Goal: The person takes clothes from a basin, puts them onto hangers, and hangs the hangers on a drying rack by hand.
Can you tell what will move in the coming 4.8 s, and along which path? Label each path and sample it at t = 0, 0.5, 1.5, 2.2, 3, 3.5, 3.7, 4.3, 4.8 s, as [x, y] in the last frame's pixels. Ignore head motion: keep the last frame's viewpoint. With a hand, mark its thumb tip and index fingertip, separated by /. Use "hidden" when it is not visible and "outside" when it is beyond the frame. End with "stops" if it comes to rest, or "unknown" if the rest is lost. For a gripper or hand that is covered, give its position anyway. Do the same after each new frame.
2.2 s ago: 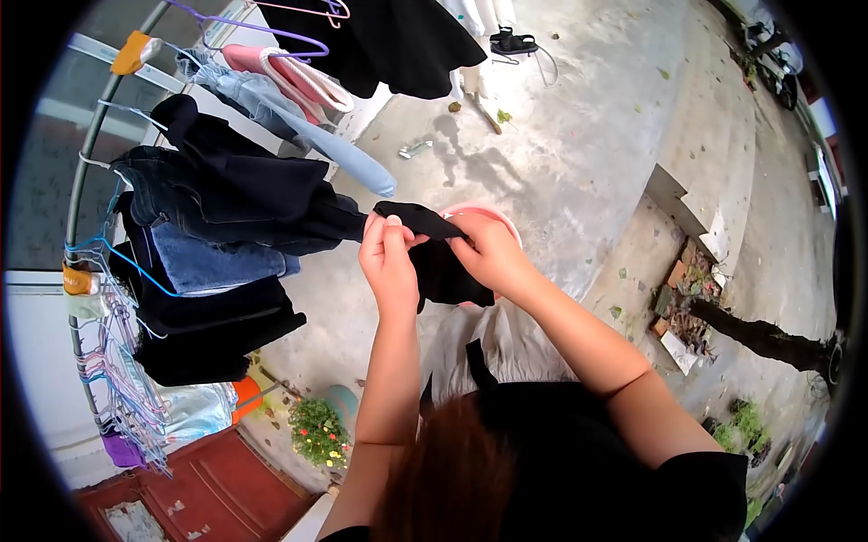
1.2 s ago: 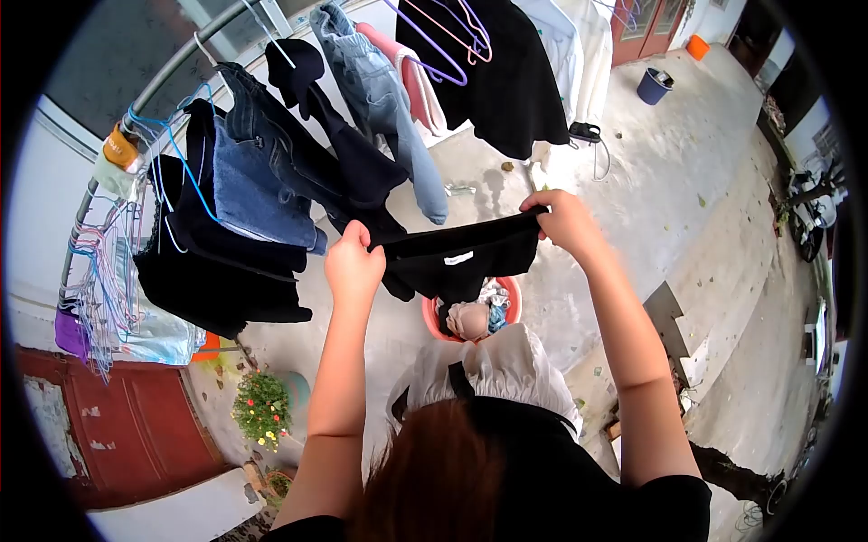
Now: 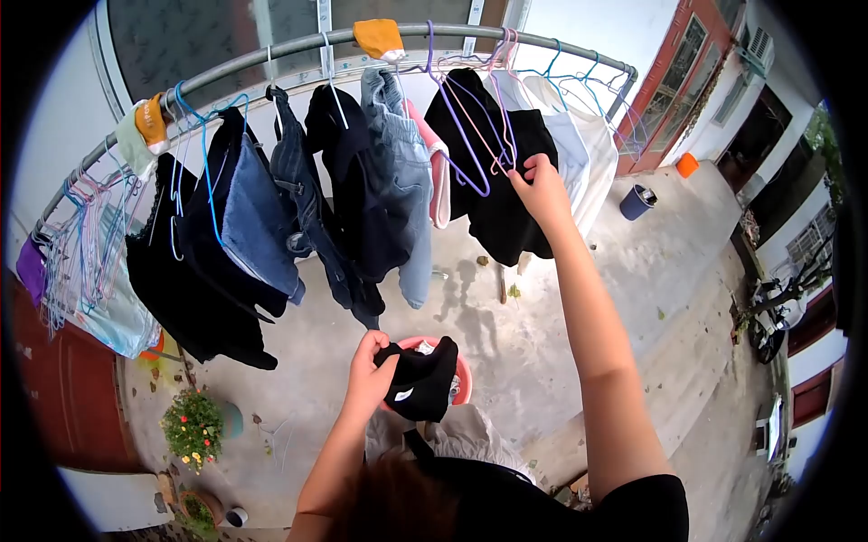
black top with white label: [420, 379] [393, 378] [417, 348] [469, 341] [524, 391] [505, 376] [504, 368] [528, 379] [491, 379]
pink hanger: [488, 115] [492, 113] [560, 348] [525, 355] [508, 343] [450, 318] [450, 325] [430, 331] [427, 346]
left hand: [394, 356]/[387, 347] [379, 359]/[371, 350] [409, 298]/[398, 294] [463, 288]/[460, 280] [535, 336]/[529, 327] [456, 317]/[445, 308] [460, 329]/[450, 320] [456, 341]/[448, 343] [454, 359]/[445, 360]
right hand: [512, 174]/[530, 164] [531, 132]/[534, 132] [651, 421]/[636, 427] [599, 435]/[594, 436] [544, 417]/[559, 404] [571, 393]/[578, 388] [576, 380]/[584, 374] [594, 364]/[607, 352] [520, 385]/[518, 372]

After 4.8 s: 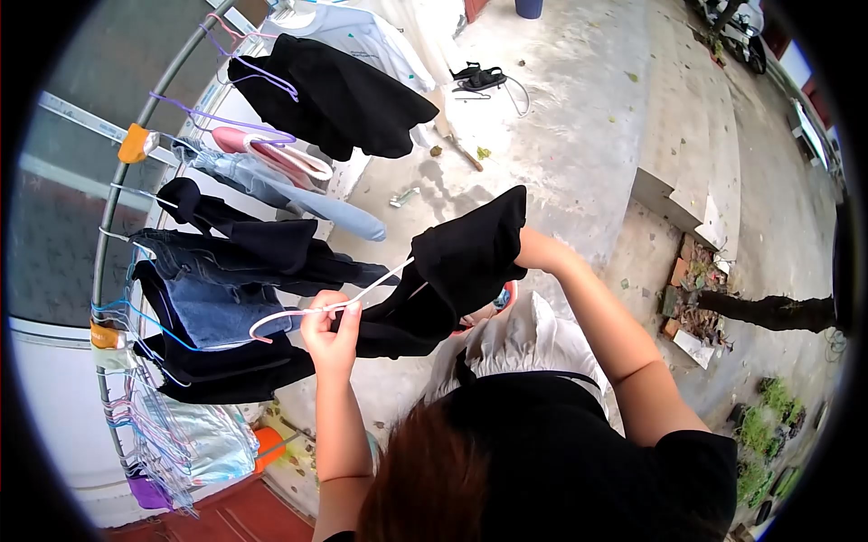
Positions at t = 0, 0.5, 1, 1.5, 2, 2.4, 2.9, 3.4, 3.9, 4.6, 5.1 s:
black top with white label: [441, 278] [445, 275] [441, 266] [426, 297] [426, 319] [413, 315] [405, 307] [410, 310] [418, 343] [294, 479] [210, 472]
pink hanger: [369, 291] [364, 284] [333, 277] [372, 289] [399, 302] [397, 279] [427, 240] [374, 288] [378, 335] [249, 464] [163, 452]
bunch of blue and pink hangers: [142, 413] [142, 413] [142, 413] [142, 413] [142, 413] [142, 413] [142, 413] [142, 413] [142, 413] [142, 413] [142, 437]
left hand: [356, 302]/[349, 309] [345, 300]/[343, 307] [309, 298]/[310, 304] [347, 304]/[337, 311] [376, 313]/[364, 312] [313, 325]/[313, 327] [271, 324]/[278, 326] [336, 321]/[329, 328] [350, 377]/[339, 395] [253, 475]/[242, 475] [158, 443]/[140, 440]
right hand: [495, 252]/[487, 240] [487, 255]/[482, 239] [579, 193]/[564, 181] [519, 221]/[511, 194] [452, 291]/[448, 282] [476, 254]/[485, 252] [504, 223]/[512, 225] [500, 245]/[497, 234] [469, 279]/[461, 277] [285, 486]/[278, 487] [209, 490]/[200, 489]

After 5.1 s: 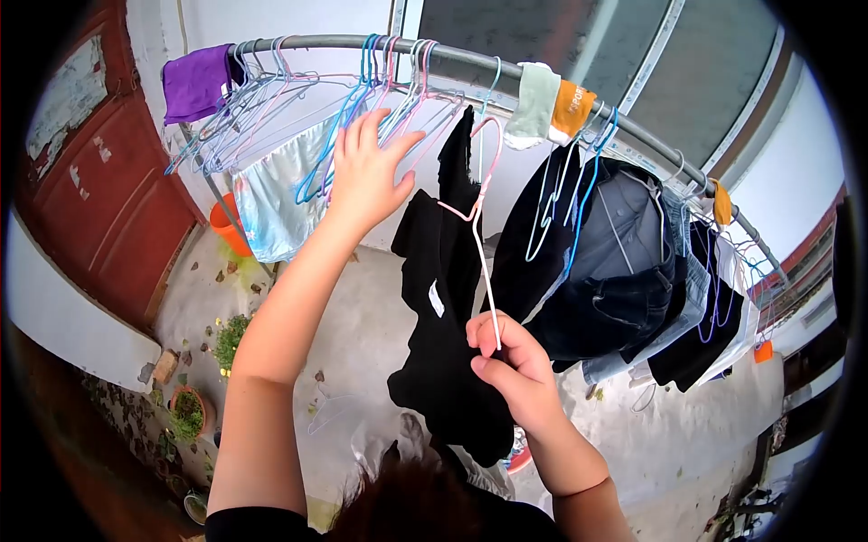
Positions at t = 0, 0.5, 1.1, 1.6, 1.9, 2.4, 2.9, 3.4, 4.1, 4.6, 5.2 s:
black top with white label: [441, 325] [415, 274] [392, 225] stops
pink hanger: [476, 228] [448, 126] [399, 105] hidden hidden hidden hidden hidden hidden hidden hidden
black short-sleeved top: hidden hidden hidden hidden [498, 410] [498, 410] [498, 410] [505, 426] [501, 449] [508, 437] [544, 441]
bunch of blue and pink hangers: [373, 115] [373, 92] [354, 107] [371, 119] stops
beige bra: [486, 443] [486, 443] [486, 443] [486, 443] [486, 443] [486, 443] [490, 439] [502, 453] stops
left hand: [405, 169]/[416, 131] [369, 119]/[381, 104] [359, 132]/[366, 125] [429, 311]/[434, 306] [484, 406]/[484, 403] [502, 438]/[496, 441] [471, 436]/[462, 420] [500, 454]/[501, 448] [484, 433]/[479, 433] [499, 436]/[501, 436] [547, 432]/[553, 437]
right hand: [475, 368]/[486, 358] [432, 207]/[432, 198] [393, 186]/[396, 160] [552, 407]/[544, 398] [557, 473]/[551, 468] [542, 474]/[538, 472] [495, 450]/[495, 450] [505, 437]/[509, 443] [515, 459]/[518, 458] [520, 457]/[523, 457] [545, 444]/[541, 439]

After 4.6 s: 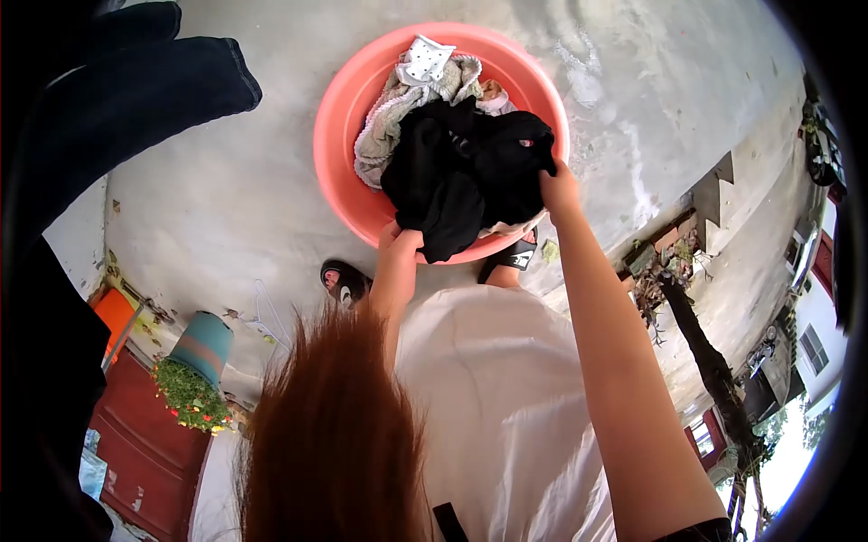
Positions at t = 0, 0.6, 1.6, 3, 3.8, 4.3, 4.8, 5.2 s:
black short-sleeved top: [458, 176] outside hidden hidden hidden hidden hidden hidden
left hand: [417, 232]/[426, 217] outside unknown
right hand: [541, 170]/[549, 157] [529, 485]/[519, 370] unknown

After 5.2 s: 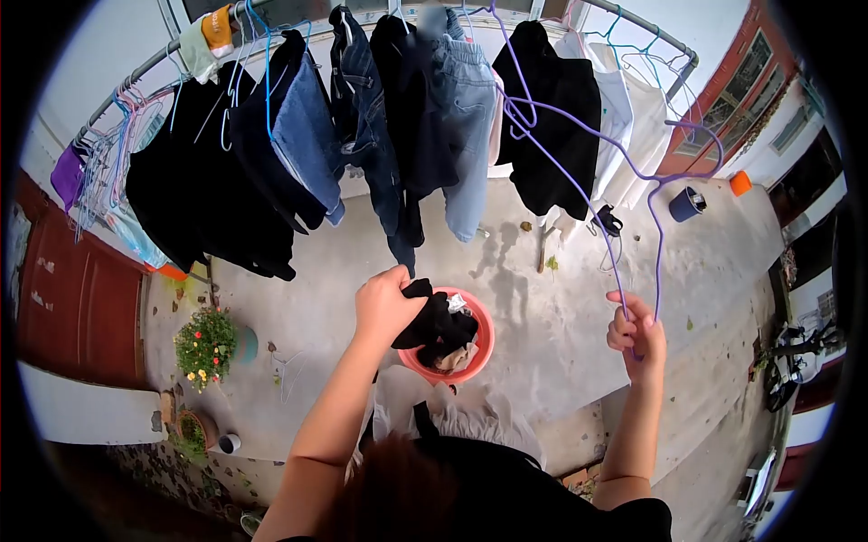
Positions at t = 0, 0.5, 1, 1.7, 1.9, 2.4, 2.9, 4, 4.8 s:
black short-sleeved top: [427, 318] [420, 316] [444, 335] [424, 342] [415, 344] [421, 334] [462, 345] [456, 322] [446, 349]
purple hanger: [631, 183] [531, 347] [466, 330] [488, 346] [454, 321] [401, 294] [423, 326] [540, 279] [417, 310]
left hand: [416, 292]/[398, 291] [406, 263]/[393, 264] [441, 301]/[430, 290] [459, 321]/[449, 307] [420, 295]/[408, 287] [357, 290]/[348, 288] [414, 329]/[399, 318] [291, 279]/[290, 290] [378, 316]/[363, 320]
right hand: [648, 314]/[611, 297] [583, 436]/[554, 417] [504, 398]/[485, 386] [460, 390]/[450, 362] [476, 369]/[485, 358] [531, 356]/[531, 344] [524, 350]/[527, 343] [593, 324]/[596, 321] [572, 336]/[572, 327]

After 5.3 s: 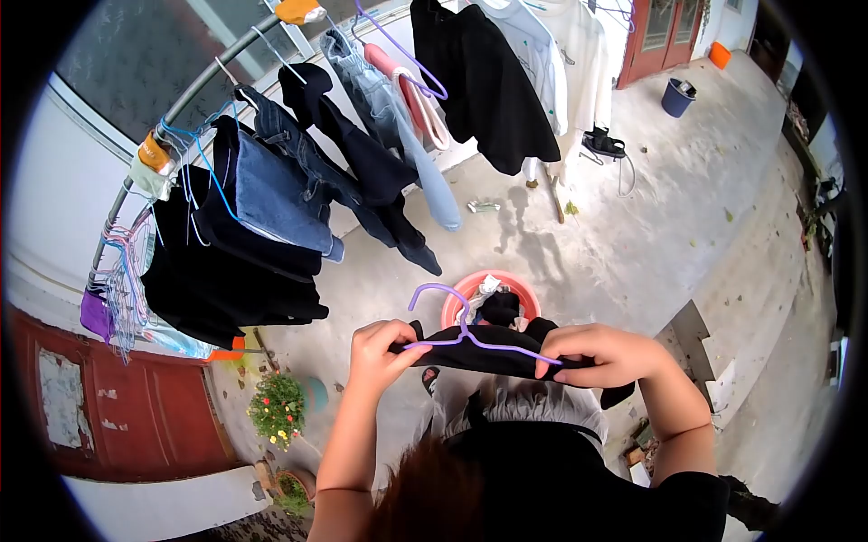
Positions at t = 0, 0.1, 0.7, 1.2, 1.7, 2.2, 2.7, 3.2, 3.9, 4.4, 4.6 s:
black short-sleeved top: [488, 352] [500, 348] [545, 186] [463, 58] [472, 107] [472, 107] hidden hidden hidden hidden hidden
purple hanger: [468, 340] [488, 324] [531, 79] outside hidden hidden hidden hidden hidden hidden hidden
black strappy bra: [500, 308] [500, 308] [500, 308] [500, 308] [500, 308] [500, 308] [500, 308] [476, 297] [451, 316] [431, 357] [434, 360]
left hand: [429, 345]/[408, 341] [438, 336]/[420, 311] [423, 301]/[427, 292] [385, 315]/[393, 310] [384, 321]/[389, 323] [448, 336]/[448, 339] [468, 341]/[467, 346] [458, 344]/[451, 336] [428, 360]/[421, 357] [417, 365]/[413, 365] [416, 372]/[413, 372]
right hand: [564, 378]/[543, 373] [576, 369]/[558, 361] [584, 148]/[565, 140] outside [455, 38]/[456, 19] [537, 298]/[535, 289] [504, 322]/[503, 315] [472, 319]/[470, 316] [463, 309]/[461, 299] [505, 334]/[505, 332] [500, 331]/[499, 337]

